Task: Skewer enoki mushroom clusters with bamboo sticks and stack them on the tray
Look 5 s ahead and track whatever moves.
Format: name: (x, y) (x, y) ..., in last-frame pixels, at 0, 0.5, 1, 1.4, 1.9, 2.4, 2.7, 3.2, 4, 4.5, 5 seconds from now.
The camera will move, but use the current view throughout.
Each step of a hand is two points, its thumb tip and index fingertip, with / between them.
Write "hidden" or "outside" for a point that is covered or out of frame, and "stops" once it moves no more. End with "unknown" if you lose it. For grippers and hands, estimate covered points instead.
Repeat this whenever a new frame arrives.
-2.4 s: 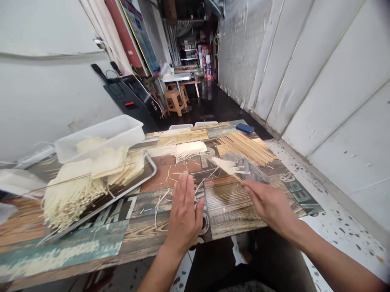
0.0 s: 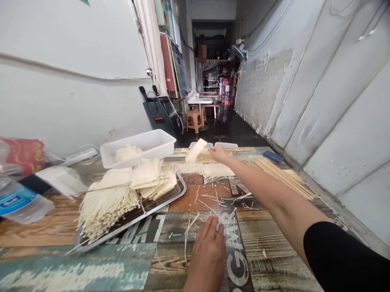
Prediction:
enoki mushroom cluster: (218, 170) (218, 170) (222, 169) (221, 170) (216, 163) (242, 220) stops
bamboo skewer: hidden hidden hidden hidden (303, 207) (300, 257) (302, 263) (295, 271) (297, 274) (297, 273) (293, 272)
left hand: (218, 238)/(223, 225) (218, 238)/(227, 228) (230, 175)/(223, 164) (229, 171)/(225, 165) (219, 160)/(217, 161) (259, 240)/(255, 218) (255, 234)/(254, 212) (259, 231)/(255, 210) stops

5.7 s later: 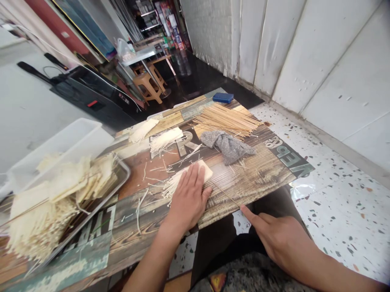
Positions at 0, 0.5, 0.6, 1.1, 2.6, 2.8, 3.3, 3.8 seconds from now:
bamboo skewer: (228, 197) (227, 196) (226, 195) (223, 195) (218, 193) (221, 195) (220, 197) (218, 193)
right hand: (262, 227)/(241, 207) (258, 224)/(240, 207) (257, 224)/(239, 207) (251, 223)/(231, 204) (238, 215)/(223, 196) (244, 223)/(228, 203) (243, 225)/(226, 204) (239, 218)/(222, 199)

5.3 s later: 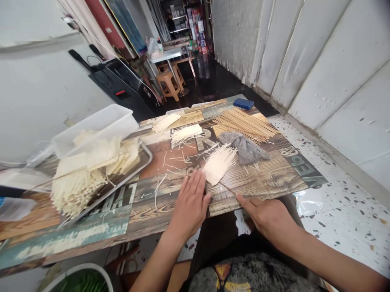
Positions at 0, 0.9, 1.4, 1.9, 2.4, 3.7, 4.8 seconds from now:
enoki mushroom cluster: (219, 165) (219, 165) (218, 163) (200, 133) (150, 113) (165, 122) (165, 122)
bamboo skewer: (229, 189) (227, 189) (223, 185) (218, 130) (160, 108) hidden hidden
left hand: (208, 193)/(206, 174) (214, 193)/(209, 173) (215, 194)/(209, 174) (186, 184)/(182, 166) (189, 189)/(193, 177) (195, 134)/(195, 128) (190, 132)/(194, 131)
right hand: (255, 211)/(238, 195) (250, 207)/(235, 193) (245, 203)/(230, 189) (233, 136)/(227, 139) (162, 111)/(168, 113) (246, 136)/(250, 133) (260, 168)/(254, 168)

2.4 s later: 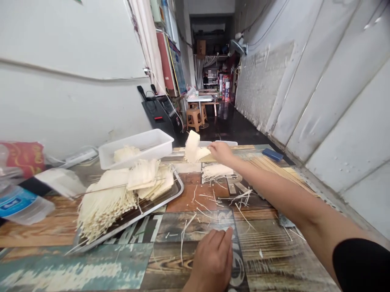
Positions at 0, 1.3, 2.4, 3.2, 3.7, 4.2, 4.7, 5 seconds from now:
enoki mushroom cluster: (193, 147) (200, 156) stops
enoki mushroom cluster: (217, 170) (220, 169) (224, 170) (244, 231) (240, 222) stops
bamboo skewer: hidden hidden (304, 228) (298, 259) (294, 268) (295, 273) stops
left hand: (228, 244)/(234, 229) (225, 173)/(224, 167) (225, 172)/(226, 170) (261, 253)/(262, 231) (253, 233)/(249, 211) (257, 241)/(250, 214) stops
right hand: (207, 149)/(209, 151) (278, 188)/(282, 187) (323, 244)/(305, 237) outside/(308, 278) outside outside outside outside

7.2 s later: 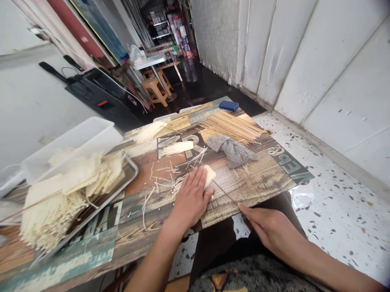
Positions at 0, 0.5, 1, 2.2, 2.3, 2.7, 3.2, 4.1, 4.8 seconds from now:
enoki mushroom cluster: (198, 178) (198, 178) (198, 179) (198, 178) (198, 178) (197, 182) (197, 183) (197, 184) (208, 196)
bamboo skewer: (227, 195) (224, 193) (223, 192) (216, 184) (216, 183) (217, 185) (222, 185) (223, 185) (233, 202)
small enoki mushroom cluster: (179, 148) (179, 148) (179, 148) (179, 148) (179, 148) (179, 148) (179, 148) (162, 139) (198, 169)
left hand: (211, 189)/(207, 169) (211, 189)/(207, 170) (211, 189)/(206, 170) (206, 188)/(204, 171) (206, 188)/(204, 171) (189, 196)/(184, 178) (168, 170)/(173, 163) (156, 126)/(161, 131) (203, 172)/(204, 162)
right hand: (251, 217)/(236, 207) (244, 213)/(229, 204) (240, 210)/(227, 204) (233, 201)/(223, 191) (231, 199)/(221, 188) (228, 194)/(220, 188) (234, 193)/(229, 192) (235, 192)/(227, 192) (250, 215)/(240, 214)

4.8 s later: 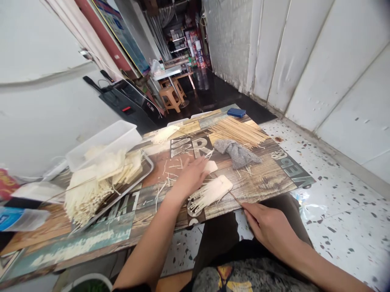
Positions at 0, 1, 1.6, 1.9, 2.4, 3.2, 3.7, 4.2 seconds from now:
enoki mushroom cluster: (212, 191) (214, 189) (214, 188) (213, 186) (212, 186) (211, 183) stops
bamboo skewer: (235, 198) (234, 195) (234, 193) (233, 192) (231, 191) (228, 188) (226, 187) (224, 187)
right hand: (249, 211)/(240, 210) (250, 210)/(238, 200) (250, 209)/(238, 199) (248, 208)/(236, 198) (245, 206)/(235, 197) (240, 202)/(231, 195) (239, 202)/(230, 194) (236, 203)/(228, 195)

